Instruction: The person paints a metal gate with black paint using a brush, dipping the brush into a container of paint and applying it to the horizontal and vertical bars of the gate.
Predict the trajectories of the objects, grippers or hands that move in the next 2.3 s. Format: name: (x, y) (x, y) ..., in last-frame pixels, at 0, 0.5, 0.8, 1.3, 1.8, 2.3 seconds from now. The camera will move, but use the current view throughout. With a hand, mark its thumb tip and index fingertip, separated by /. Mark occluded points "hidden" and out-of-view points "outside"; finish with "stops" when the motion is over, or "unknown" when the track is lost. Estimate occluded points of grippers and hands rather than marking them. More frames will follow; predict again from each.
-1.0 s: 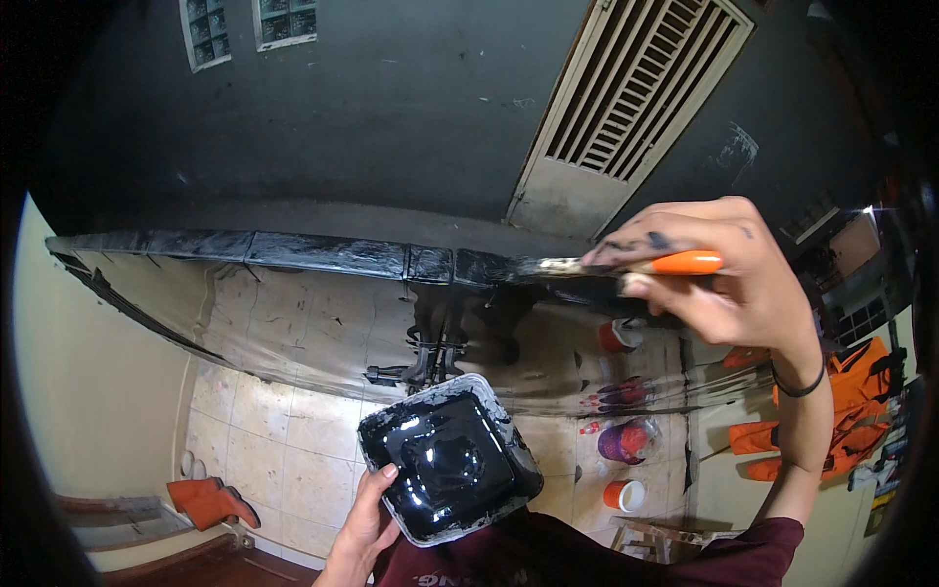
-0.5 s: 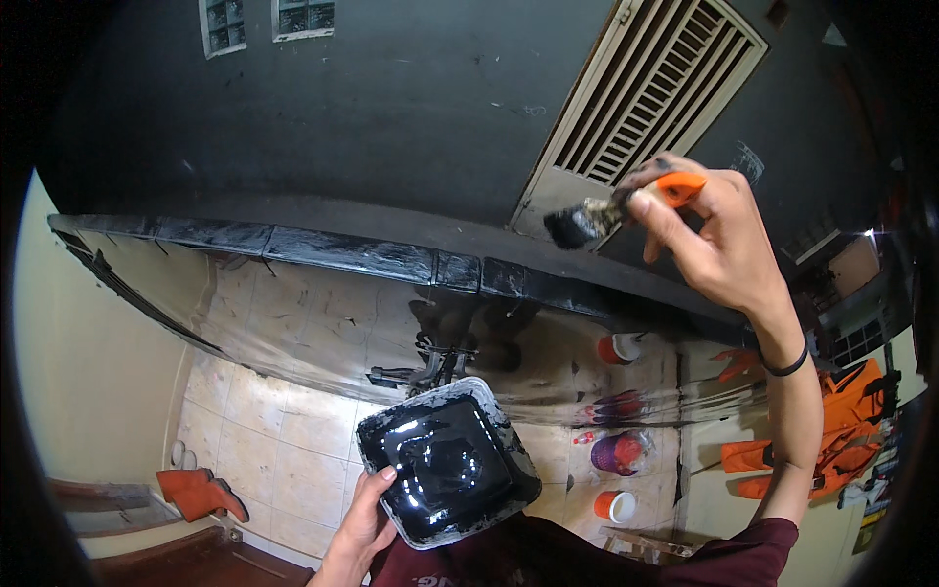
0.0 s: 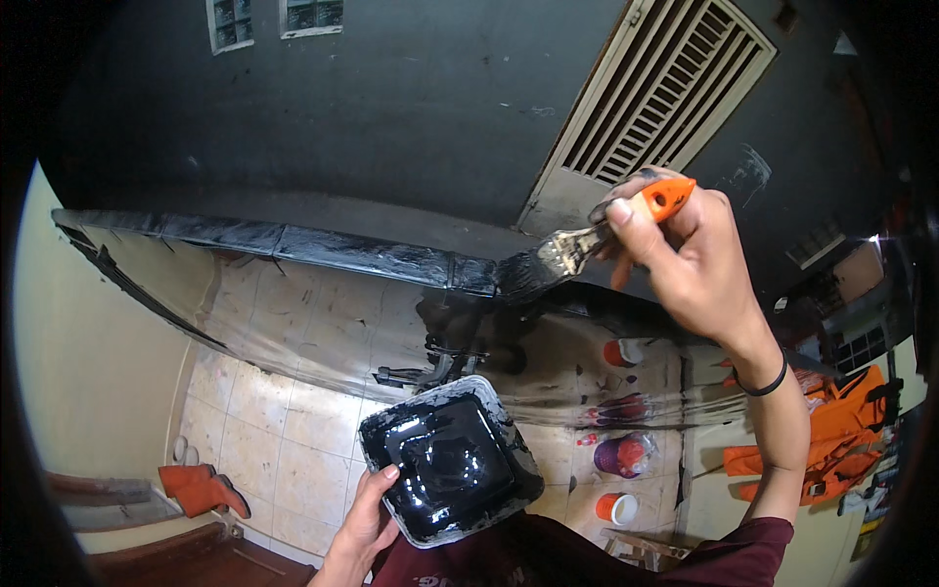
paintbrush with orange handle: (594, 238) (602, 254) (641, 256) (596, 197) (732, 290) (724, 284)
square plastic container of black paint: (449, 461) (445, 458) (456, 457) (525, 485) (540, 486) (555, 483)
left hand: (389, 466)/(416, 449) (386, 463)/(413, 446) (400, 459)/(422, 444) (486, 466)/(495, 450) (510, 465)/(513, 450) (521, 468)/(528, 444)
right hand: (618, 208)/(611, 215) (621, 234)/(620, 243) (669, 222)/(661, 239) (606, 167)/(614, 197) (750, 253)/(745, 270) (741, 261)/(740, 280)

